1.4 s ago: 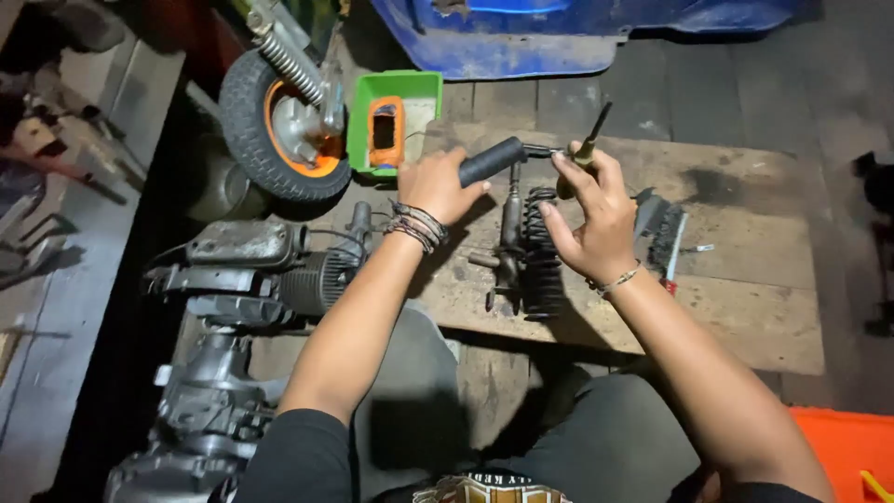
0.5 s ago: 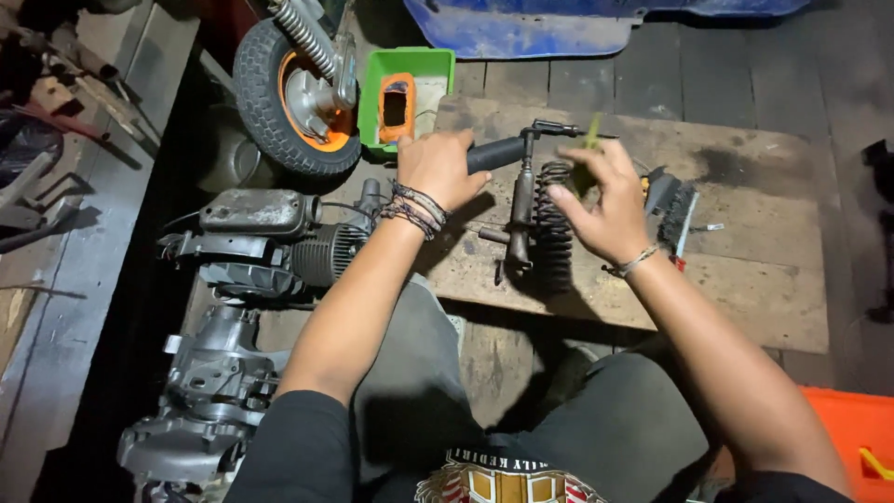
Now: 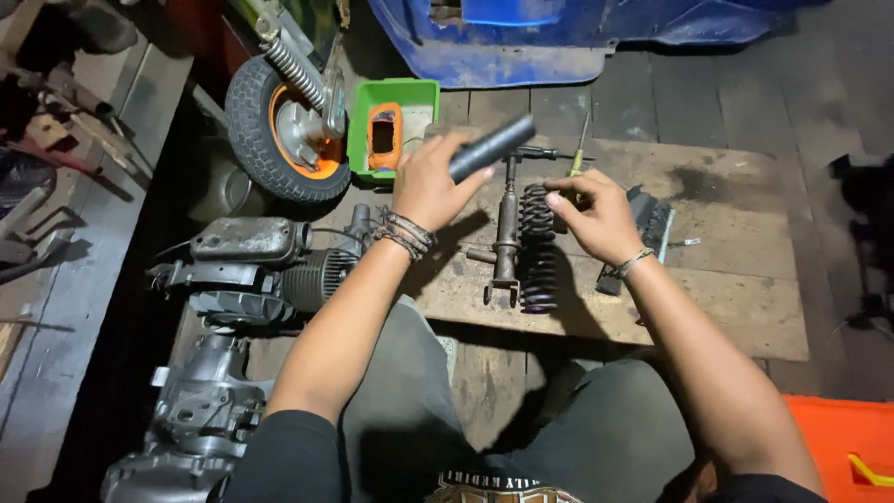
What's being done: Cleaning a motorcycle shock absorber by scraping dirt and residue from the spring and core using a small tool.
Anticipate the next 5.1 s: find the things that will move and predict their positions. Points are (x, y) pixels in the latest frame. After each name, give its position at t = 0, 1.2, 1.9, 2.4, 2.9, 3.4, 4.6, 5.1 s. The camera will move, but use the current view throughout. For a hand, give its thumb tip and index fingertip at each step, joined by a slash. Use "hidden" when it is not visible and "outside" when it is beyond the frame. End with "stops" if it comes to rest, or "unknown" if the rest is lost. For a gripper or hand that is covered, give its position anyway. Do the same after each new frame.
black cylindrical shock absorber sleeve: (489, 149) (505, 173) (502, 182) (511, 173) (474, 186) (477, 188) (483, 173) (475, 141)
yellow-green handled screwdriver: (577, 161) (544, 183) (533, 186) (608, 179) (568, 208) (570, 210) (530, 198) (566, 190)
left hand: (490, 176)/(473, 145) (506, 194)/(490, 174) (499, 204)/(487, 182) (508, 198)/(494, 177) (474, 205)/(459, 186) (479, 203)/(453, 184) (489, 186)/(464, 173) (479, 162)/(454, 143)
right hand: (549, 198)/(550, 185) (543, 204)/(543, 219) (534, 208)/(546, 235) (565, 221)/(553, 197) (552, 237)/(575, 244) (555, 243)/(571, 245) (514, 233)/(532, 235) (548, 226)/(559, 228)

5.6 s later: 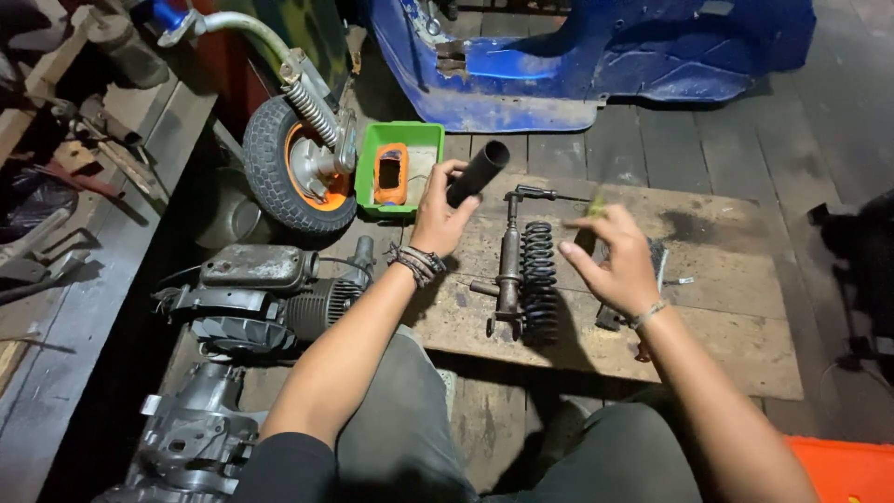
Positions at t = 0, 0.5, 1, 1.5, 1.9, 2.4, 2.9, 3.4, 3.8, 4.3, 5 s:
black cylindrical shock absorber sleeve: (476, 173) (502, 195) (523, 227) (521, 241) (534, 236) (562, 217) (483, 179) (489, 191) (481, 190) (492, 198) (487, 197)
yellow-green handled screwdriver: (594, 212) (573, 212) (581, 204) (564, 229) (573, 226) (616, 214) (569, 209) (561, 234) (553, 240) (546, 239) (548, 234)
left hand: (478, 194)/(465, 164) (490, 216)/(495, 181) (505, 241)/(515, 207) (503, 252)/(512, 223) (517, 248)/(524, 219) (553, 205)/(552, 235) (478, 163)/(499, 169) (496, 179)/(491, 194) (487, 180)/(485, 195) (499, 187)/(498, 199) (508, 189)/(502, 195)
right hand: (561, 248)/(568, 226) (537, 258)/(539, 220) (543, 254)/(552, 215) (540, 263)/(555, 247) (545, 244)/(569, 265) (583, 231)/(596, 251) (567, 240)/(551, 231) (569, 269)/(573, 241) (564, 268)/(568, 250) (561, 271)/(564, 250) (560, 254)/(569, 237)

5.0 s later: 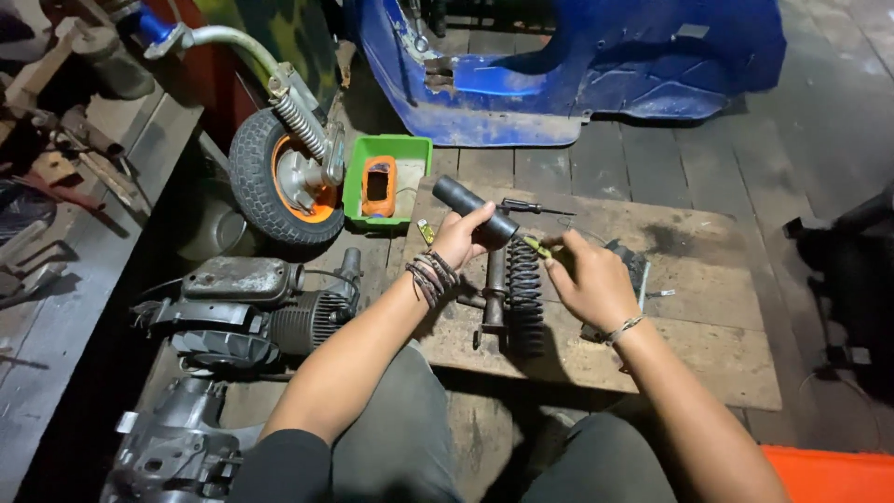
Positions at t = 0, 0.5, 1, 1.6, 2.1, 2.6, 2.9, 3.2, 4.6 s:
black cylindrical shock absorber sleeve: (475, 210) (462, 198) (465, 199) (480, 211) (473, 207) (493, 219) (483, 212) (480, 213) (459, 197)
left hand: (496, 202)/(490, 208) (481, 188)/(475, 197) (482, 190)/(478, 200) (499, 204)/(491, 211) (489, 196)/(485, 206) (510, 210)/(510, 218) (497, 201)/(499, 212) (498, 203)/(498, 213) (463, 179)/(475, 200)
right hand: (547, 266)/(555, 250) (547, 268)/(542, 254) (553, 267)/(549, 252) (557, 267)/(547, 253) (558, 271)/(557, 252) (543, 268)/(542, 252) (547, 269)/(551, 249) (540, 275)/(542, 257) (564, 254)/(558, 229)

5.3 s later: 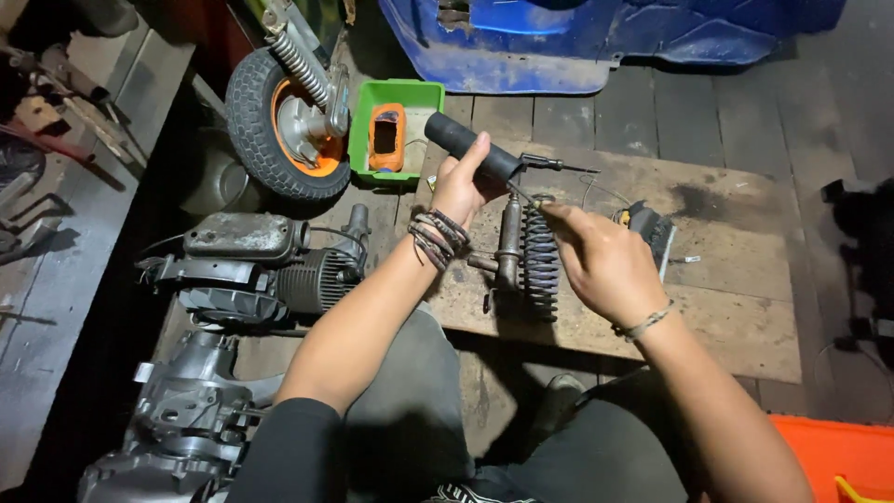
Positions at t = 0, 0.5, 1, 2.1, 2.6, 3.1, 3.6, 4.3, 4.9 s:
black cylindrical shock absorber sleeve: (474, 148) (474, 154) (477, 158) (464, 151) (456, 147) (487, 152) (488, 157) (501, 176) (473, 159)
yellow-green handled screwdriver: (542, 207) (563, 204) (539, 223) (533, 211) (587, 198) (603, 183) (570, 202) (583, 203) (543, 211)
left hand: (487, 134)/(486, 151) (487, 139)/(487, 158) (495, 145)/(493, 162) (481, 136)/(479, 154) (475, 137)/(467, 151) (517, 168)/(497, 171) (516, 179)/(505, 182) (508, 197)/(500, 168) (485, 138)/(489, 154)
right hand: (562, 236)/(546, 214) (582, 237)/(568, 212) (567, 244)/(542, 220) (547, 232)/(533, 210) (593, 217)/(587, 188) (593, 201)/(612, 170) (569, 221)/(569, 192) (589, 223)/(595, 191) (554, 231)/(553, 212)

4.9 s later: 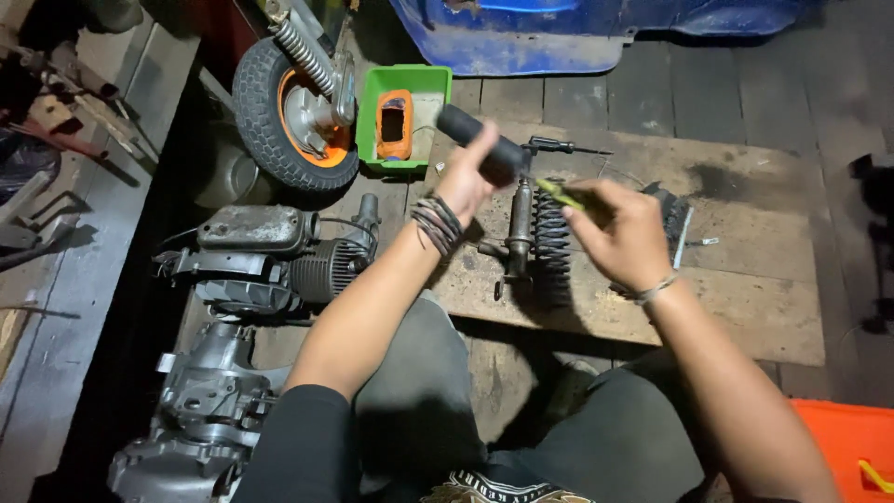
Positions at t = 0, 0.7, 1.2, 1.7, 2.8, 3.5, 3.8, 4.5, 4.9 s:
black cylindrical shock absorber sleeve: (482, 141) (508, 153) (506, 151) (521, 169) (502, 143) (507, 150) (496, 146) (491, 144) (485, 145)
yellow-green handled screwdriver: (555, 193) (555, 198) (552, 198) (573, 195) (556, 173) (562, 178) (554, 176) (555, 178) (542, 194)
left hand: (494, 119)/(498, 136) (525, 140)/(527, 154) (517, 135)/(527, 155) (537, 153)/(525, 204) (516, 130)/(520, 149) (523, 135)/(524, 153) (512, 136)/(510, 152) (509, 134)/(507, 146) (498, 139)/(495, 145)
right hand: (566, 214)/(565, 194) (566, 214)/(570, 196) (563, 218)/(572, 193) (578, 199)/(579, 193) (574, 200)/(566, 184) (578, 196)/(565, 182) (568, 200)/(562, 185) (578, 219)/(567, 182) (550, 225)/(541, 195)

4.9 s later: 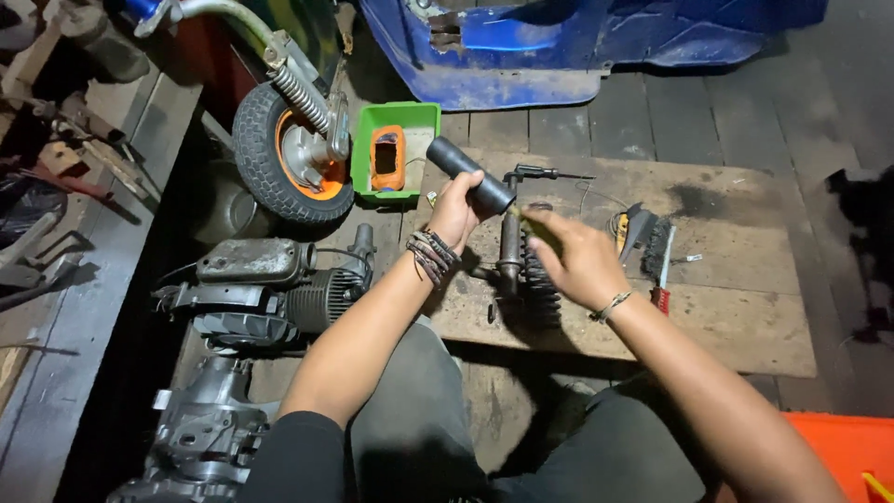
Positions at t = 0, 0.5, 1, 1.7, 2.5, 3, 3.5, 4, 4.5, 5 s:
black cylindrical shock absorber sleeve: (471, 175) (473, 175) (445, 161) (467, 168) (467, 167) (473, 174) (477, 177) (479, 178) (467, 168) (472, 168)
yellow-green handled screwdriver: (525, 218) (533, 224) (591, 194) (544, 222) (545, 222) (538, 220) (546, 212) (551, 212) (535, 217) (552, 209)
left hand: (482, 169)/(480, 174) (483, 171)/(481, 175) (453, 156)/(454, 165) (473, 164)/(477, 170) (477, 161)/(482, 167) (485, 169)/(487, 175) (487, 171)/(490, 176) (487, 171)/(491, 178) (473, 160)/(476, 168) (483, 161)/(485, 171)
right hand: (534, 247)/(524, 218) (544, 248)/(533, 216) (596, 217)/(593, 185) (560, 242)/(552, 216) (557, 244)/(554, 208) (553, 239)/(551, 217) (556, 237)/(557, 215) (559, 236)/(559, 210) (547, 238)/(542, 214) (562, 224)/(559, 203)

